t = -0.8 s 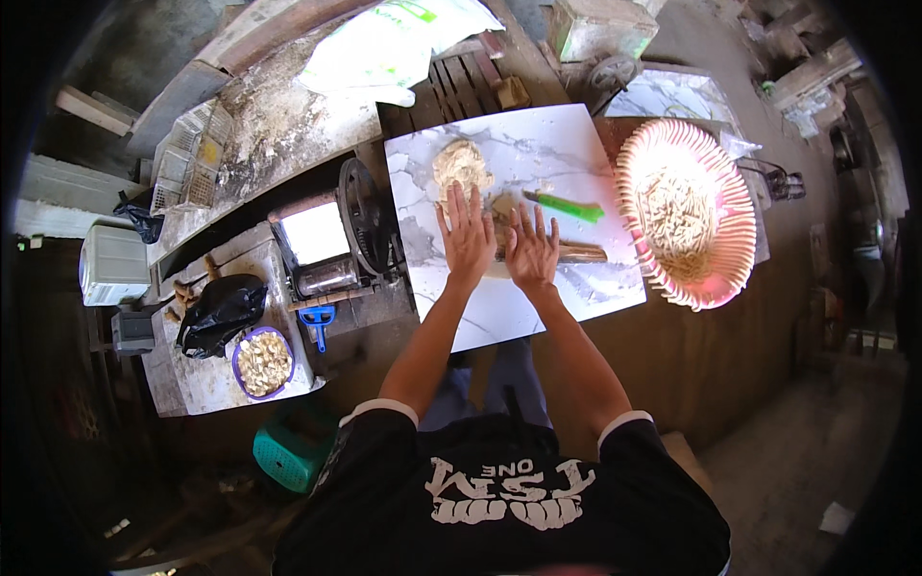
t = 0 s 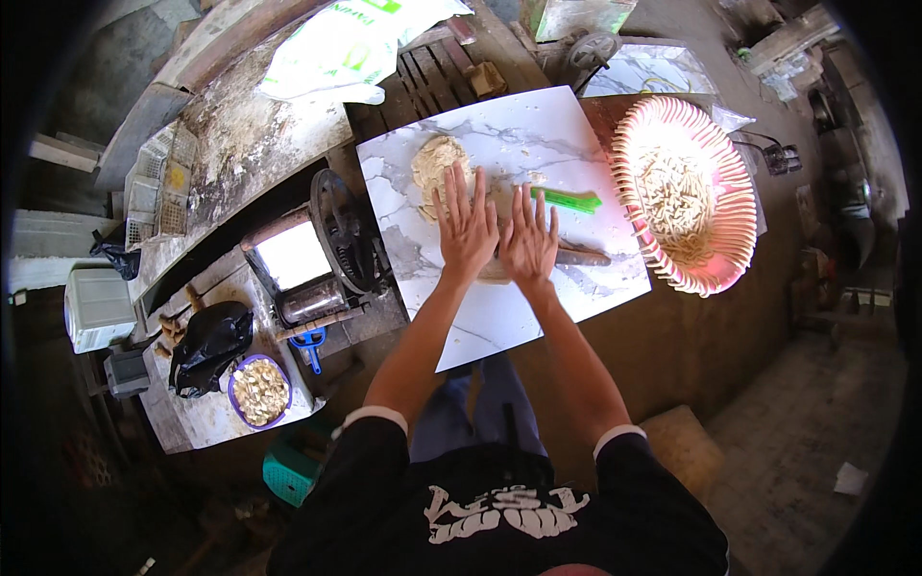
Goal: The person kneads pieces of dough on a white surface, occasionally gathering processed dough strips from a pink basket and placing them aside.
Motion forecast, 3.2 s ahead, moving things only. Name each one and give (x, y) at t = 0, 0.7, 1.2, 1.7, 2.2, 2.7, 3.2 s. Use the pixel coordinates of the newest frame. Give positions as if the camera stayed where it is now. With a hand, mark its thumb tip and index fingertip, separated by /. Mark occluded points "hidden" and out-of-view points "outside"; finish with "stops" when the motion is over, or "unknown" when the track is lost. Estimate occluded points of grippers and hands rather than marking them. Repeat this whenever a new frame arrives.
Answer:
wooden rolling pin: (536, 252) (534, 256) (532, 273) (529, 293) stops
left hand: (489, 218)/(478, 182) (496, 231)/(486, 196) (474, 246)/(467, 207) (470, 257)/(456, 223) (471, 260)/(461, 223) (481, 261)/(471, 223) (478, 262)/(468, 225)
right hand: (511, 231)/(523, 201) (508, 245)/(517, 217) (504, 275)/(512, 245) (496, 282)/(506, 249) stops

